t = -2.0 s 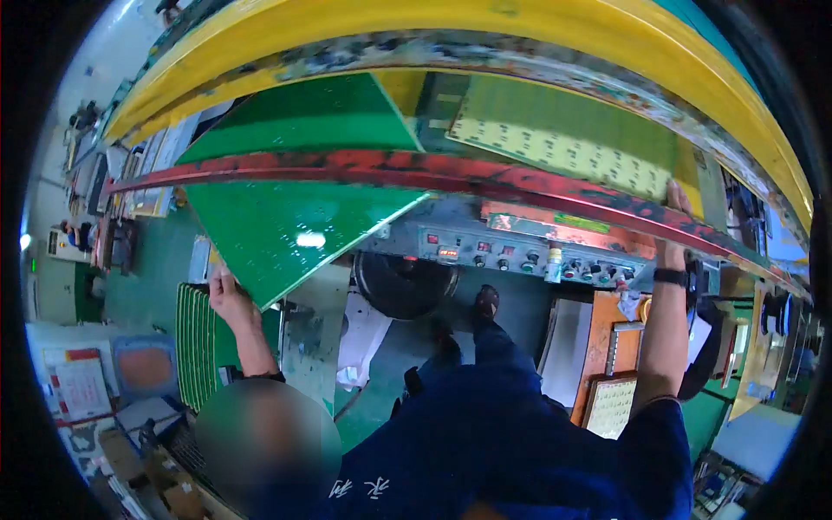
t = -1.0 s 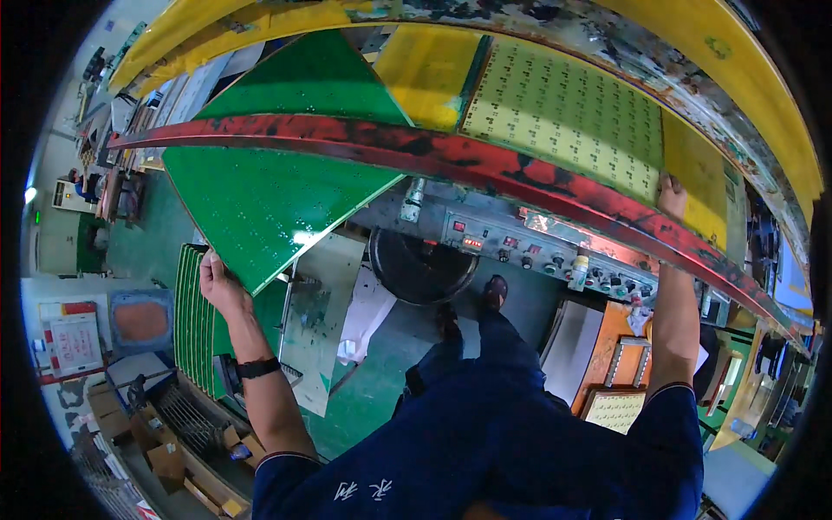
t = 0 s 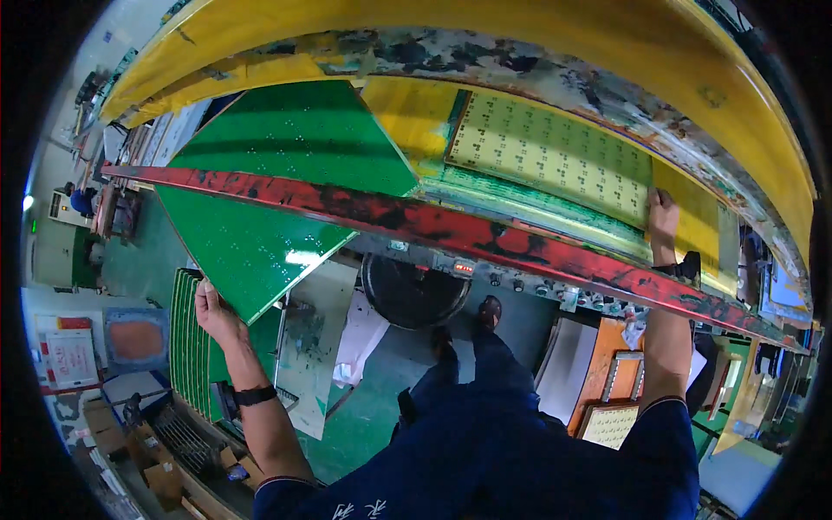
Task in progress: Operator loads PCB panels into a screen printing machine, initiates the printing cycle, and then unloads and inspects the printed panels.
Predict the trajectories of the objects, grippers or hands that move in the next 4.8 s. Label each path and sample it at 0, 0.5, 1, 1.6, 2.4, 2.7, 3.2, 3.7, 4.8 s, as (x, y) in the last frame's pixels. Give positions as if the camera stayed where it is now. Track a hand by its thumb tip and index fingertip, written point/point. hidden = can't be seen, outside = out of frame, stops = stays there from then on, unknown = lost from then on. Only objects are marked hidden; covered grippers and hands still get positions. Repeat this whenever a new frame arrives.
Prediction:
green coated PCB panel: (279, 182) (279, 188) (274, 194) (324, 253) (586, 373) (607, 389) (568, 350) (599, 396) (594, 387)
left hand: (207, 285)/(210, 281) (208, 286)/(212, 281) (211, 293)/(212, 288) (231, 342)/(246, 315) (376, 374)/(402, 341) (395, 379)/(429, 348) (392, 382)/(426, 350) (392, 394)/(423, 360) (434, 440)/(458, 402)
right hand: (651, 190)/(649, 192) (651, 185)/(652, 186) (607, 156)/(606, 149) (521, 201)/(472, 186) (676, 465)/(665, 405) (667, 493)/(664, 432) unknown

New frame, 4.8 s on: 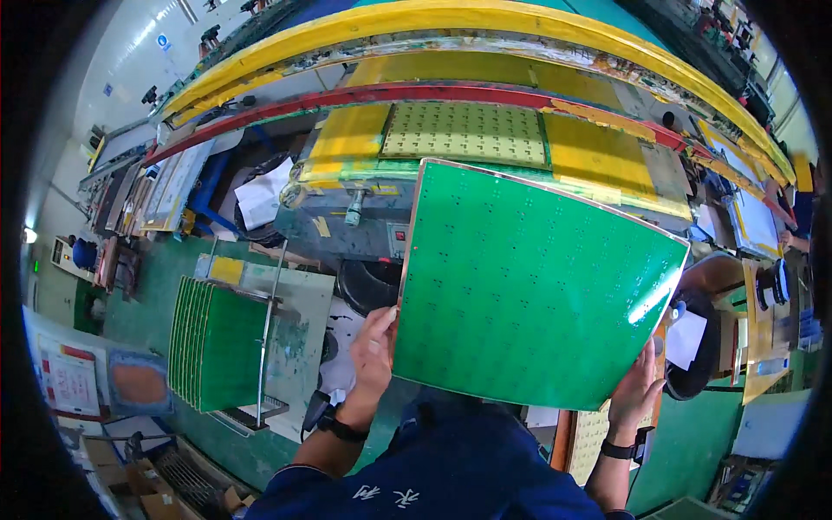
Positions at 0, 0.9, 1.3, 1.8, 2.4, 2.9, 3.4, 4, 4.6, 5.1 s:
green coated PCB panel: (520, 283) (536, 282) (531, 276) (537, 273) (544, 277) (549, 280) (556, 282) (557, 285) (525, 273) (553, 276)
left hand: (374, 343)/(395, 312) (373, 304)/(411, 283) (405, 289)/(418, 272) (407, 288)/(432, 279) (389, 274)/(424, 265) (418, 269)/(452, 263) (378, 266)/(409, 261) (371, 272)/(402, 268) (367, 278)/(400, 272) (367, 283)/(396, 272)
right hand: (666, 381)/(651, 335) (679, 362)/(648, 325) (675, 346)/(656, 315) (688, 348)/(661, 318) (688, 340)/(655, 313) (693, 343)/(664, 317) (691, 339)/(652, 305) (689, 340)/(643, 308) unknown

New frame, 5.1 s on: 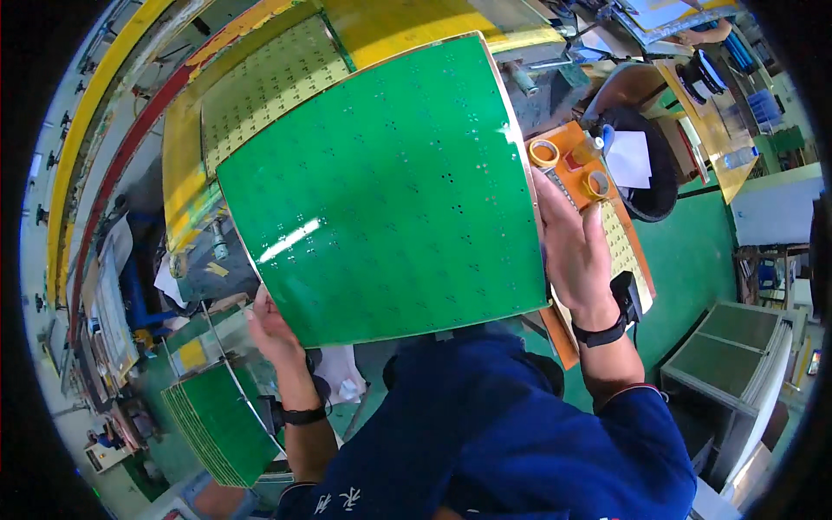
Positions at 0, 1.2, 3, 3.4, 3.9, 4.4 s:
green coated PCB panel: (387, 195) (378, 195) (369, 217) (371, 215) (379, 208) (379, 213)
left hand: (246, 311)/(270, 279) (252, 321)/(271, 284) (222, 295)/(221, 256) (205, 319)/(224, 265) (205, 327)/(221, 271) (207, 338)/(222, 277)
right hand: (603, 200)/(525, 170) (606, 215)/(540, 173) (601, 195)/(533, 173) (609, 218)/(541, 177) unknown

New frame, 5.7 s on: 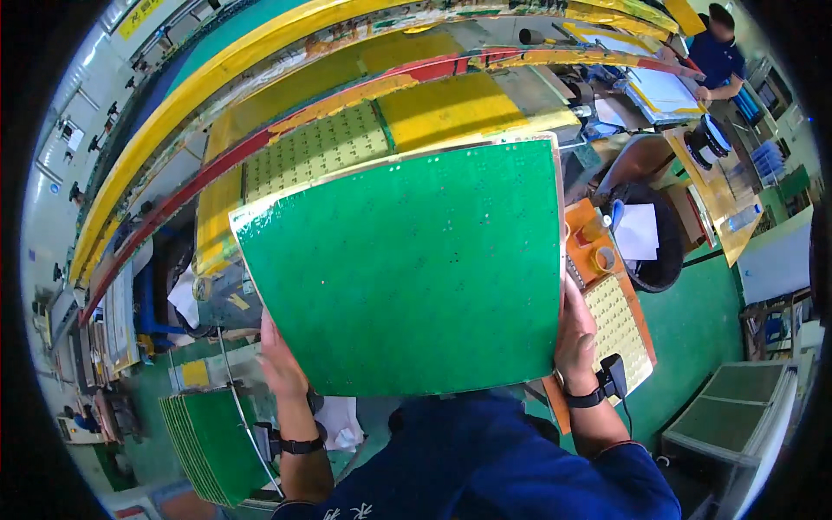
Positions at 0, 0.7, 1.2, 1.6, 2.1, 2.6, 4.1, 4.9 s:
green coated PCB panel: (410, 270) (409, 268) (408, 274) (408, 275) (399, 290) (387, 309) (406, 270) (425, 264)
right hand: (595, 334)/(559, 271) (594, 344)/(557, 273) (595, 342)/(561, 274) (595, 345)/(562, 275) (589, 343)/(564, 275) (557, 368)/(553, 318) (606, 272)/(562, 236) (620, 265)/(577, 238)

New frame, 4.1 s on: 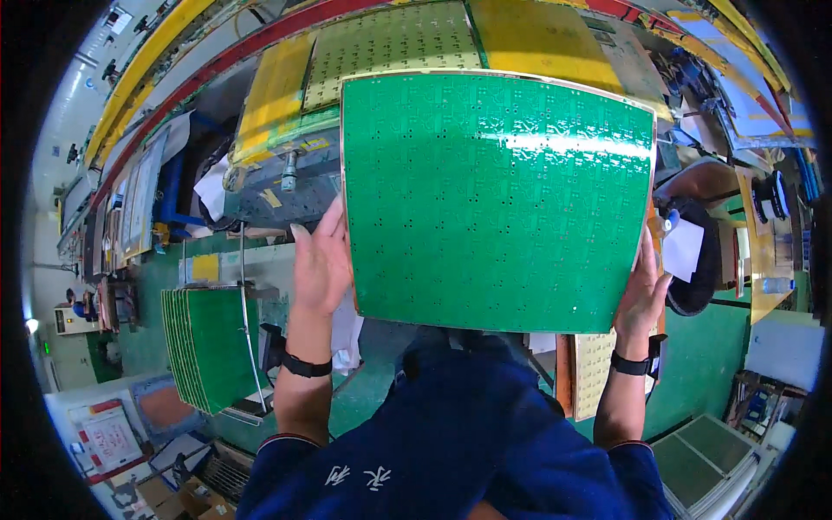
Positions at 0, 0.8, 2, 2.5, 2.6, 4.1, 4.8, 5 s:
green coated PCB panel: (491, 201) (511, 199) (435, 224) (269, 304) (232, 328) (189, 352) (209, 353) (210, 346)
left hand: (290, 223)/(352, 192) (315, 186)/(382, 170) (289, 280)/(312, 247) (239, 406)/(245, 394) (230, 425)/(225, 412) (225, 436)/(207, 439) (241, 428)/(225, 432) (241, 426)/(223, 430)
right hand: (678, 276)/(642, 224) (688, 275)/(653, 231) (626, 229)/(582, 201) (294, 263)/(297, 208) (227, 311)/(222, 247) (168, 287)/(147, 279) (198, 284)/(172, 287) (204, 277)/(177, 281)

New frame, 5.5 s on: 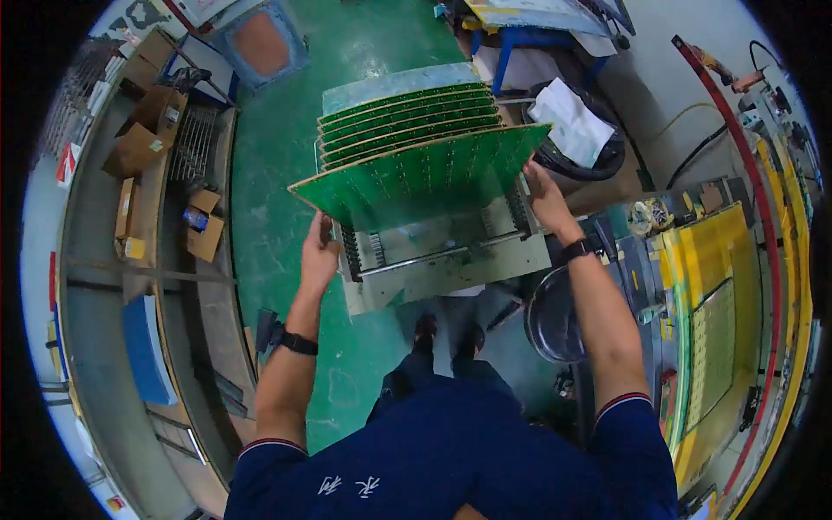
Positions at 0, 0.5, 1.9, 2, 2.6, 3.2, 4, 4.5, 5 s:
green coated PCB panel: (422, 179) (443, 190) stops
pale yellow patterned PCB panel: (473, 508) (473, 508) (473, 508) (473, 508) (474, 497) (467, 509) (591, 468) (453, 519) outside
left hand: (333, 243)/(320, 208) (301, 232)/(275, 189) (548, 417)/(557, 407) (545, 431)/(554, 423) (516, 493)/(523, 486) (524, 509)/(524, 507) (600, 436)/(605, 435) (566, 481)/(569, 479) (609, 412)/(607, 409)
right hand: (527, 195)/(528, 159) (552, 195)/(575, 150) (489, 496)/(499, 499) (481, 502)/(490, 505) (419, 517)/(419, 515) outside outside outside (535, 508)/(533, 503)

